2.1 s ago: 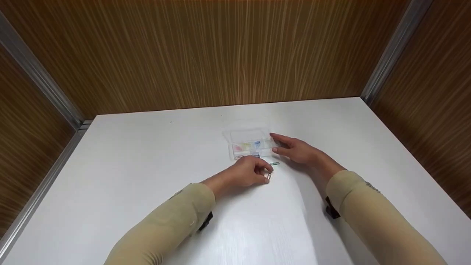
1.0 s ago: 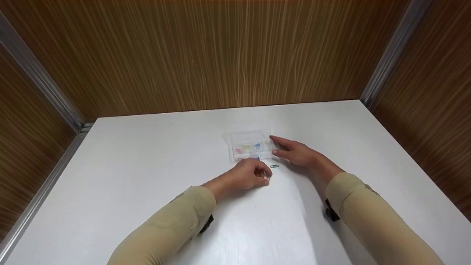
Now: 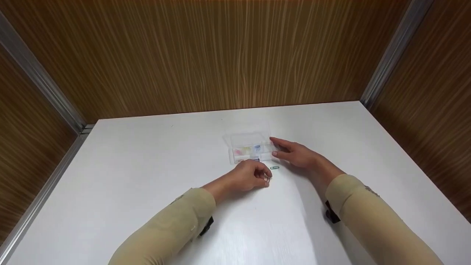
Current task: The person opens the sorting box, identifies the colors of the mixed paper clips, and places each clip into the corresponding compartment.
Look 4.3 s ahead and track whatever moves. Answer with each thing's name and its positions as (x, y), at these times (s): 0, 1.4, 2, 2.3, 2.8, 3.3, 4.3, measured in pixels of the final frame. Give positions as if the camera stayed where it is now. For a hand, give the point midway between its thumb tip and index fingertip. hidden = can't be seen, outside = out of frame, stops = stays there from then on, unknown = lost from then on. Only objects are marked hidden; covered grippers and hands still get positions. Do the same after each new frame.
reddish-brown paper clip: (267, 180) (261, 157) (241, 151) (241, 152) (240, 159) hidden hidden
left hand: (273, 180) (261, 154) (243, 149) (243, 151) (242, 148) (258, 153) (269, 167)

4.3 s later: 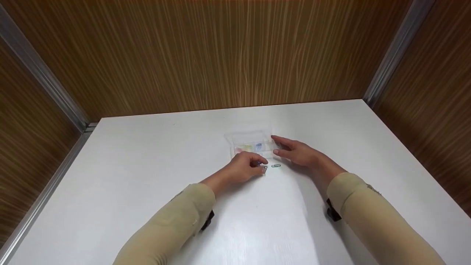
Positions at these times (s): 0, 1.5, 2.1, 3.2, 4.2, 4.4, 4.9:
green paper clip: (265, 169) (265, 168) (265, 168) (264, 168) (263, 169) (263, 172) (259, 149)
left hand: (270, 166) (270, 167) (270, 168) (269, 168) (267, 168) (267, 167) (260, 146)

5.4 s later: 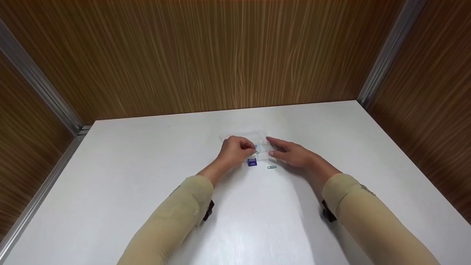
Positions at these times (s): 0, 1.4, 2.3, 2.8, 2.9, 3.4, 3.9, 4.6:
green paper clip: (272, 167) (272, 167) (272, 173) (272, 173) (272, 175) (272, 176) (269, 172) (261, 150)
left hand: (259, 148) (273, 166) (275, 171) (274, 172) (274, 173) (273, 174) (270, 170) (262, 147)

